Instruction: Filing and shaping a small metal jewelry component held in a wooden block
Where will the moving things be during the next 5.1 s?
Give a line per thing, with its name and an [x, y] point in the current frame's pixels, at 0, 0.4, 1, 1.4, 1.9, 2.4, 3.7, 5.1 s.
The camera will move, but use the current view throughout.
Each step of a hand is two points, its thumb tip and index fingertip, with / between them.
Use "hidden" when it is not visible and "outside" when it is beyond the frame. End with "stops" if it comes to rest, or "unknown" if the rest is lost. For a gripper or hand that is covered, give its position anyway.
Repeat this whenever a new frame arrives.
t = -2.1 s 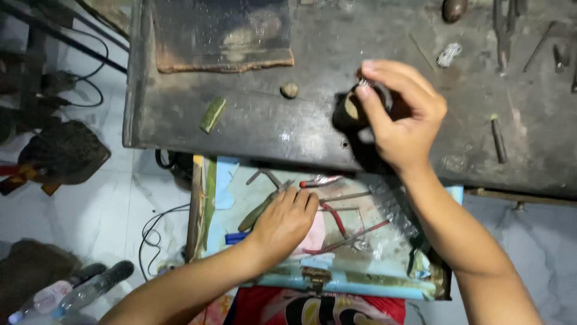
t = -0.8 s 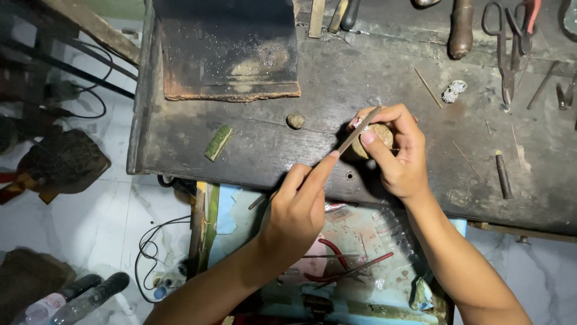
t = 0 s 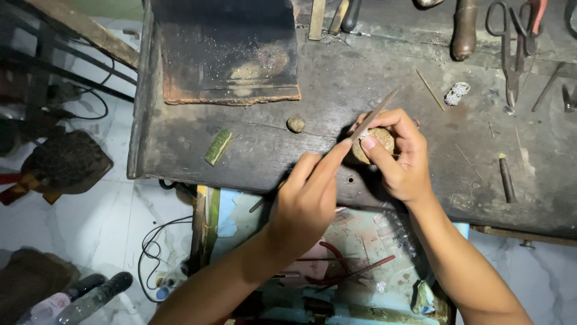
long flat metal file: [364, 125] [371, 119] [367, 123] [376, 115] [375, 115] [373, 117] [377, 116] [369, 115]
left hand: [325, 164]/[346, 144] [336, 154]/[356, 134] [319, 161]/[353, 137] [338, 147]/[365, 127] [335, 148]/[361, 129] [332, 153]/[360, 133] [340, 150]/[364, 131] [333, 153]/[355, 134]

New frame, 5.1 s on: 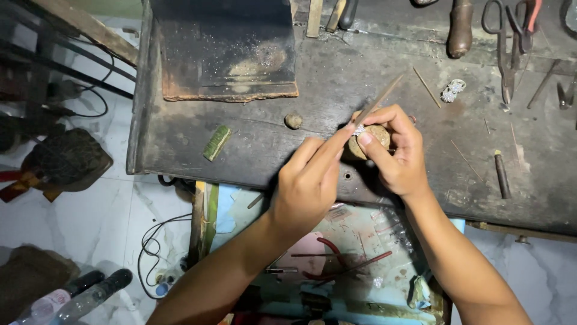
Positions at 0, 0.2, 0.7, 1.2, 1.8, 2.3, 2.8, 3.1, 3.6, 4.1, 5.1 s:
silver cluster ring: [359, 130] [360, 127] [356, 127] [355, 126] [358, 130] [356, 128] [356, 128] [359, 131] [357, 131] [425, 207] [408, 215]
long flat metal file: [368, 109] [352, 139] [360, 133] [368, 121] [367, 113] [361, 131] [359, 135] [366, 118] [366, 87] [435, 123] [410, 121]
left hand: [332, 147]/[354, 128] [317, 170]/[341, 153] [321, 162]/[347, 143] [331, 153]/[355, 135] [329, 149]/[352, 129] [323, 164]/[347, 146] [327, 168]/[347, 149] [332, 155]/[352, 136] [341, 139]/[357, 116] [413, 225]/[418, 206] [396, 216]/[407, 213]
right hand: [364, 135]/[367, 125] [361, 136]/[364, 126] [362, 135]/[364, 123] [362, 135]/[364, 125] [363, 135]/[366, 125] [361, 136]/[363, 127] [362, 136]/[363, 126] [361, 136]/[365, 126] [361, 138]/[364, 124] [418, 211]/[430, 183] [391, 229]/[425, 197]

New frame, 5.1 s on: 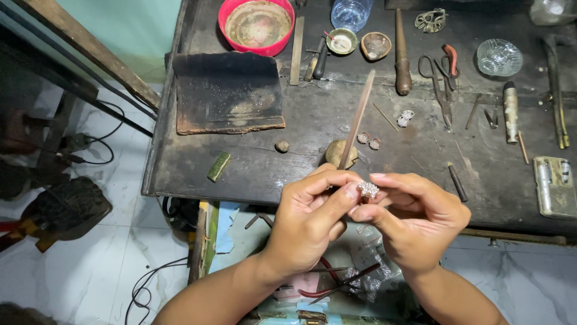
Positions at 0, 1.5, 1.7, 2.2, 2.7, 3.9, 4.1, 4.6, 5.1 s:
silver cluster ring: [367, 190] [334, 137] stops
long flat metal file: [356, 123] [330, 143] [336, 131] [339, 126] [340, 124] [336, 137] [341, 119] [336, 124] [336, 134]
left hand: [356, 188]/[365, 189] [307, 179]/[322, 158] [315, 164]/[327, 144] [318, 158]/[329, 139] [318, 157]/[330, 137] [314, 171]/[324, 149] [324, 153]/[333, 131] [318, 158]/[327, 136] [318, 169]/[325, 147]
right hand: [357, 204]/[378, 178] [341, 143]/[345, 139] stops

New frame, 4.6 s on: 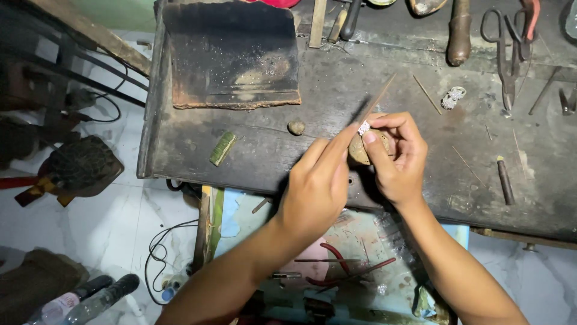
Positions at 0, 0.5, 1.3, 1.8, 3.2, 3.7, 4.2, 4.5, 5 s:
silver cluster ring: [364, 128] [364, 126] [365, 126] [362, 127] [450, 242] [447, 264] [446, 255] [456, 264] [458, 262]
long flat metal file: [367, 112] [366, 125] [369, 125] [366, 129] [461, 145] [459, 149] [449, 149] [426, 162] [394, 181]
left hand: [339, 153]/[353, 126] [338, 168]/[349, 141] [338, 165]/[356, 141] [339, 167]/[357, 143] [441, 271]/[449, 257] [432, 273]/[444, 270] [426, 253]/[441, 246] [438, 285]/[441, 274] [470, 323]/[457, 307]
right hand: [369, 134]/[375, 129] [369, 134]/[376, 129] [362, 133]/[369, 125] [361, 135]/[368, 127] [449, 247]/[458, 209] [436, 285]/[468, 232] [435, 286]/[474, 233] [450, 276]/[465, 242] [450, 255]/[449, 229]

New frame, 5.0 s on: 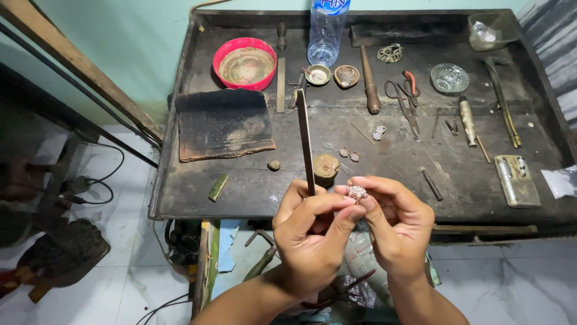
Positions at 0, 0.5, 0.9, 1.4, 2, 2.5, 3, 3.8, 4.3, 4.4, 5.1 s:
silver cluster ring: [356, 192] [355, 192] [354, 190] [353, 185] [324, 158] stops
long flat metal file: [306, 144] [307, 148] [309, 146] [313, 141] [303, 172] [303, 174] [317, 156] [310, 166] [313, 168] [316, 165] [319, 156]
left hand: [357, 208]/[352, 204] [353, 205]/[349, 200] [351, 203]/[349, 199] [351, 198]/[346, 193] [291, 202]/[294, 182] [293, 202]/[297, 183] [305, 179]/[313, 162] [298, 190]/[306, 173] [299, 194]/[306, 176] [303, 189]/[309, 172] [309, 176]/[316, 160]
right hand: [360, 199]/[357, 186] [360, 199]/[356, 183] [366, 197]/[354, 180] [363, 190]/[354, 176] [328, 157]/[324, 149] [323, 162]/[324, 155] [325, 161]/[328, 158] stops

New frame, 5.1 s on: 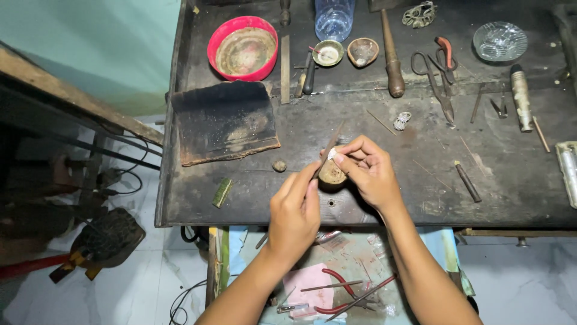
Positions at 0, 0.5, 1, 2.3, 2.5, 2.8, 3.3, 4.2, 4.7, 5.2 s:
silver cluster ring: [332, 154] [332, 154] [332, 153] [373, 247] [367, 245] [368, 245] [358, 243] [350, 220] [364, 212] [347, 226]
long flat metal file: [324, 157] [327, 154] [310, 177] hidden hidden hidden hidden hidden hidden hidden
left hand: [312, 181]/[320, 163] [313, 180]/[323, 160] [304, 193]/[307, 171] [361, 280]/[358, 268] [357, 278]/[351, 270] [350, 281]/[351, 273] [339, 253]/[350, 251] [339, 229]/[336, 239] [316, 242]/[328, 243] [338, 262]/[336, 251]
right hand: [335, 158]/[340, 153] [332, 158]/[337, 152] [337, 157]/[340, 147] [377, 259]/[393, 223] [380, 249]/[383, 222] [381, 250]/[382, 222] [367, 260]/[373, 231] [342, 241]/[356, 207] [355, 231]/[369, 203] [348, 238]/[357, 208]

